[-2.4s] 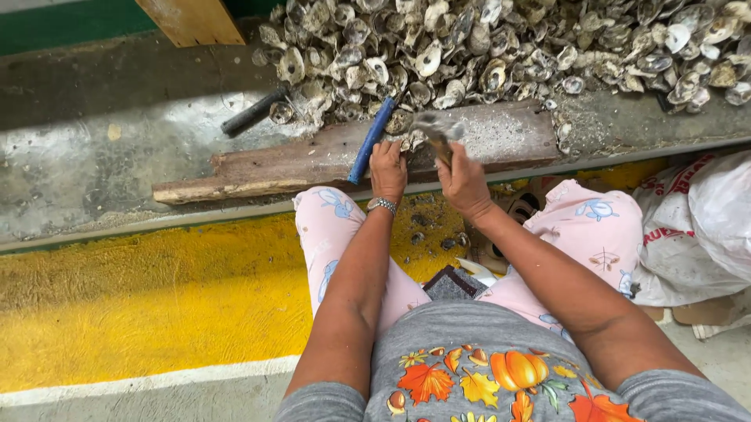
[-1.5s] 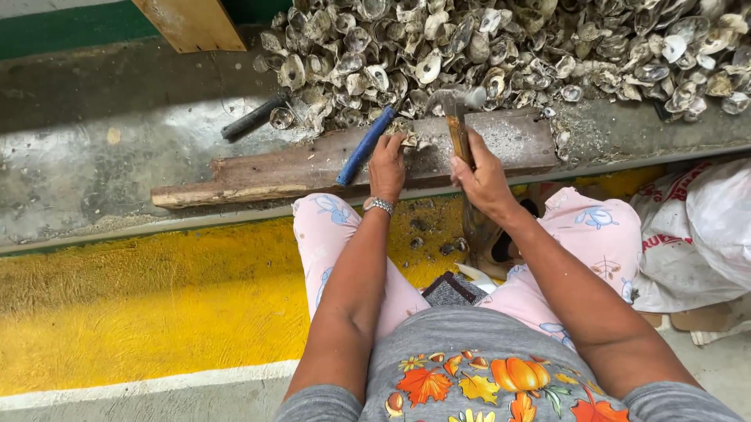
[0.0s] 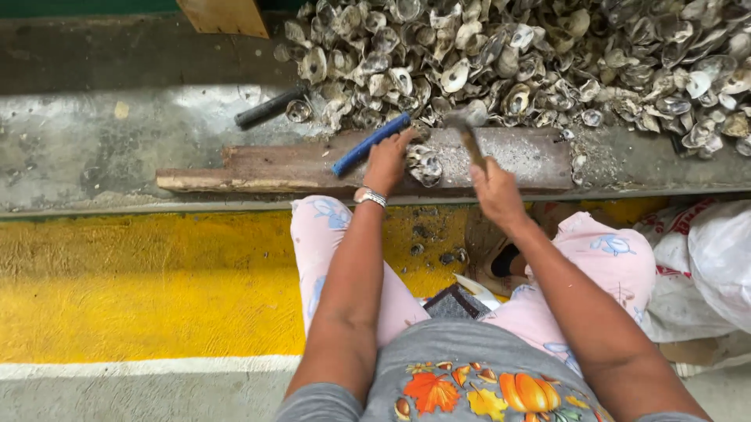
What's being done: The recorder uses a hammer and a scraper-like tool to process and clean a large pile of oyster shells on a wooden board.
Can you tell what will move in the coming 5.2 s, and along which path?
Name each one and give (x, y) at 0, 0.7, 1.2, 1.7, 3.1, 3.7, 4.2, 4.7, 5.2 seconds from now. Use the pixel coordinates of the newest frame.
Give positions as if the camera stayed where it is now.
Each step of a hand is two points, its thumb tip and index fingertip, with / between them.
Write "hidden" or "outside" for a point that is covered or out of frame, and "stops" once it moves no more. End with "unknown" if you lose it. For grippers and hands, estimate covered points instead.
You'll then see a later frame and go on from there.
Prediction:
claw hammer with orange and black handle: (473, 150) (478, 154) (456, 185) (470, 159) (486, 193) (490, 189) (459, 188) (508, 167) (510, 178)
blue-handled scraper tool: (370, 144) (359, 142) (368, 135) (385, 153) (408, 172) (406, 168) (401, 163) (405, 160) (428, 175)
left hand: (399, 150)/(411, 129) (394, 139)/(387, 120) (370, 138)/(365, 125) (383, 171)/(377, 163) (402, 187)/(397, 167) (403, 187)/(396, 173) (400, 184)/(391, 174) (404, 182)/(393, 170) (416, 187)/(428, 167)
right hand: (469, 164)/(471, 175) (480, 170)/(496, 171) (458, 204)/(468, 214) (468, 178)/(468, 181) (477, 198)/(486, 189) (476, 198)/(485, 185) (468, 202)/(474, 190) (498, 180)/(502, 171) (505, 193)/(509, 195)

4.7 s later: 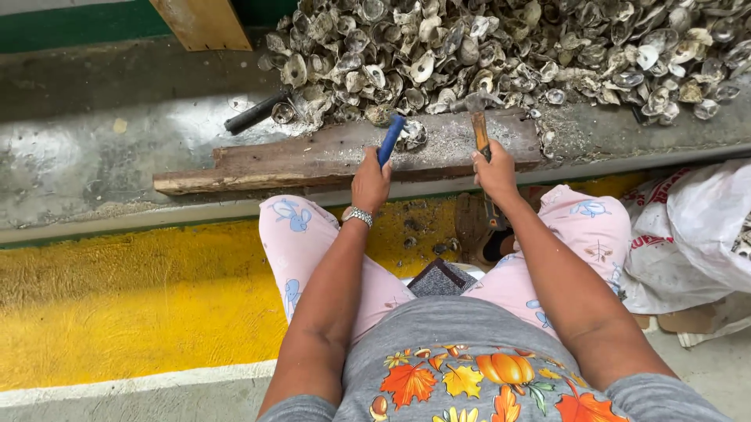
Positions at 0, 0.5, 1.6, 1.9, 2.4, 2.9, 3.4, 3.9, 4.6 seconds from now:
claw hammer with orange and black handle: (482, 138) (484, 148) (483, 149) (481, 153) (470, 158) (484, 166) stops
blue-handled scraper tool: (388, 143) (411, 157) (409, 159) (410, 158) (410, 163) (382, 127) (396, 111) (425, 131) (379, 122)
oyster shell cluster: (410, 135) (410, 135) (410, 135) (410, 135) (410, 135) (410, 135) (418, 126) (426, 132) (409, 131)
left hand: (387, 161)/(376, 152) (400, 167)/(409, 147) (404, 171)/(417, 151) (405, 170)/(417, 151) (403, 176)/(415, 156) (383, 145)/(376, 130) (409, 128)/(392, 132) (424, 153)/(415, 128) (394, 133)/(387, 133)
right hand: (473, 152)/(478, 143) (480, 161)/(485, 164) (477, 167)/(489, 167) (474, 172)/(487, 172) (472, 175)/(484, 174) (477, 175)/(481, 184) (479, 176)/(483, 186) (475, 173)/(481, 182) (472, 179)/(485, 174)

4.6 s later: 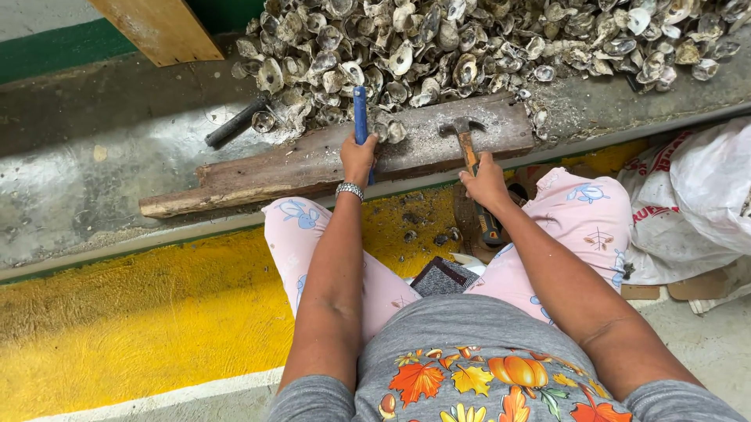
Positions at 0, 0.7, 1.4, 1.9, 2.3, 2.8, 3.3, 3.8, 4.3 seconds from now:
claw hammer with orange and black handle: (472, 159) (467, 150) (414, 160) (425, 138) (378, 94) (403, 103) (401, 76) (411, 92) (408, 126)
blue-handled scraper tool: (360, 123) (351, 131) (362, 132) (360, 138) (363, 141) (364, 139) (369, 139) (369, 145) (370, 146)
oyster shell cluster: (388, 132) (375, 143) stops
left hand: (376, 133)/(370, 133) (363, 138)/(356, 145) (359, 140)/(354, 142) (364, 150)/(350, 151) (362, 160)/(351, 154) (364, 161)/(353, 153) (367, 168)/(356, 158) stops
right hand: (461, 172)/(474, 165) (458, 166)/(465, 160) (417, 171)/(408, 176) (422, 155)/(425, 153) (403, 111)/(399, 84) (414, 117)/(413, 88) (404, 115)/(409, 79) (410, 121)/(411, 90) (419, 148)/(416, 127)

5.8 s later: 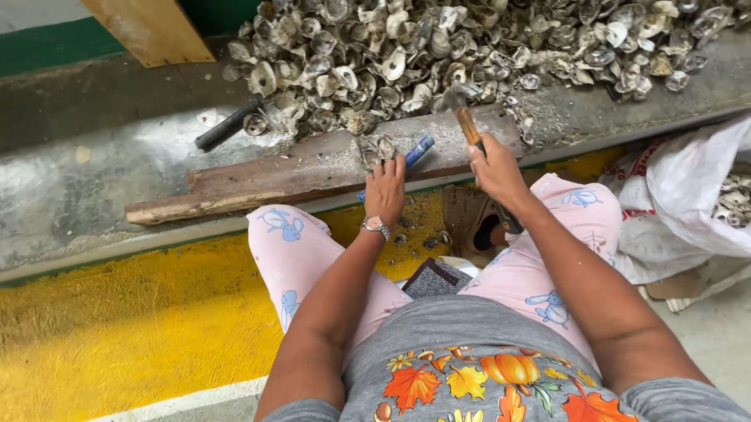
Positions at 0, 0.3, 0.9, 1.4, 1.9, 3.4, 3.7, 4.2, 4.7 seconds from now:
claw hammer with orange and black handle: (472, 134) (459, 147) (449, 155) (463, 141) (477, 137) (476, 132) (476, 132) (476, 132) (466, 129)
blue-handled scraper tool: (406, 161) (404, 159) (405, 162) (403, 157) (324, 139) (340, 121) (330, 123) (379, 134) (359, 168)
white oyster shell piece: hidden hidden hidden hidden hidden (443, 117) (420, 121) stops
thin dark-edged oyster shell piece: hidden hidden hidden hidden hidden (388, 141) (389, 140) (420, 149) (410, 150)
left hand: (395, 177)/(398, 154) (392, 181)/(396, 152) (391, 180)/(397, 153) (399, 173)/(393, 154) (344, 156)/(327, 161) (362, 141)/(354, 139) (351, 141)/(346, 144) (386, 156)/(372, 148) (354, 181)/(352, 182)
right hand: (470, 147)/(471, 149) (461, 162)/(471, 161) (453, 169)/(463, 168) (465, 156)/(472, 160) (430, 148)/(436, 130) (447, 129)/(451, 115) (401, 151)/(402, 137) (444, 158)/(437, 144) (469, 148)/(478, 146)

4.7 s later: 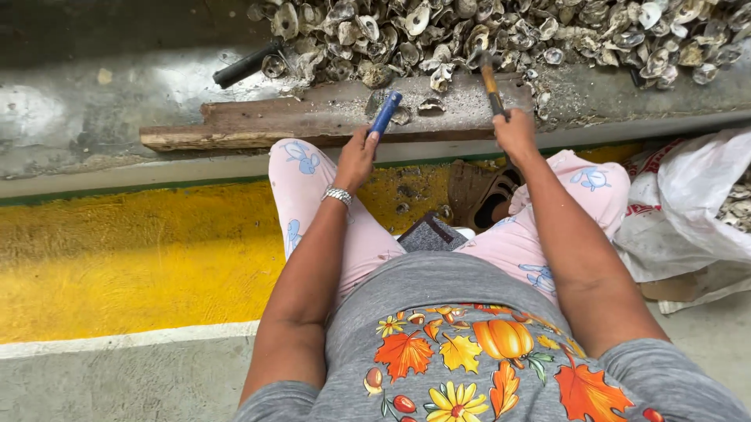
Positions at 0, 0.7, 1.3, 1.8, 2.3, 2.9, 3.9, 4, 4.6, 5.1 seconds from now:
claw hammer with orange and black handle: (494, 96) (447, 117) (473, 83) (503, 96) (503, 96) (503, 96) (467, 120) (465, 121) (457, 135) (513, 121)
blue-handled scraper tool: (383, 120) (386, 122) (388, 121) (386, 114) (383, 110) (390, 112) (402, 128) (401, 128) (404, 130) (412, 116)
oyster shell cluster: (398, 115) (398, 115) (398, 115) (398, 115) (433, 99) (730, 117) hidden hidden hidden hidden
left hand: (375, 131)/(373, 134) (378, 133)/(375, 130) (379, 136)/(375, 138) (375, 121)/(380, 139) (371, 118)/(380, 139) (378, 119)/(386, 139) (385, 147)/(383, 138) (385, 147)/(382, 135) (386, 148)/(383, 133) (408, 121)/(412, 128)
right hand: (494, 117)/(503, 116) (449, 150)/(451, 142) (473, 120)/(478, 119) (445, 115)/(455, 95) (435, 100)/(440, 94) (712, 120)/(720, 121) (473, 144)/(468, 150) (469, 145)/(462, 153) (465, 152)/(461, 164) (505, 138)/(501, 148)

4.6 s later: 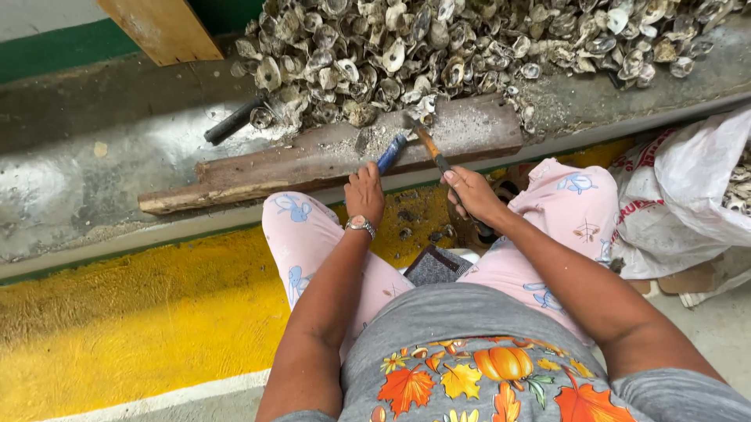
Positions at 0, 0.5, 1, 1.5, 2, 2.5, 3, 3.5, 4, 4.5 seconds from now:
claw hammer with orange and black handle: (438, 157) (491, 136) (481, 138) (467, 144) (461, 148) (488, 114) (488, 125) (488, 125) (488, 125) (496, 114)
blue-handled scraper tool: (388, 157) (393, 144) (397, 151) (398, 157) (400, 156) (397, 155) (411, 156) (372, 142) (330, 156) (349, 159)
thin dark-edged oyster shell piece: (413, 136) (413, 136) (413, 136) (413, 136) (413, 136) (413, 136) (441, 138) (563, 117) hidden hidden
left hand: (373, 177)/(368, 162) (389, 150)/(395, 155) (386, 156)/(394, 170) (390, 160)/(397, 169) (391, 162)/(396, 172) (389, 160)/(395, 173) (402, 166)/(402, 179) (387, 159)/(381, 162) (352, 171)/(342, 173) (360, 182)/(342, 173)
right hand: (449, 172)/(447, 184) (486, 153)/(485, 162) (480, 157)/(480, 170) (471, 168)/(464, 172) (464, 172)/(456, 181) (482, 137)/(498, 136) (441, 139)/(441, 131) (580, 115)/(580, 105) (492, 156)/(503, 134) (476, 159)/(471, 124)

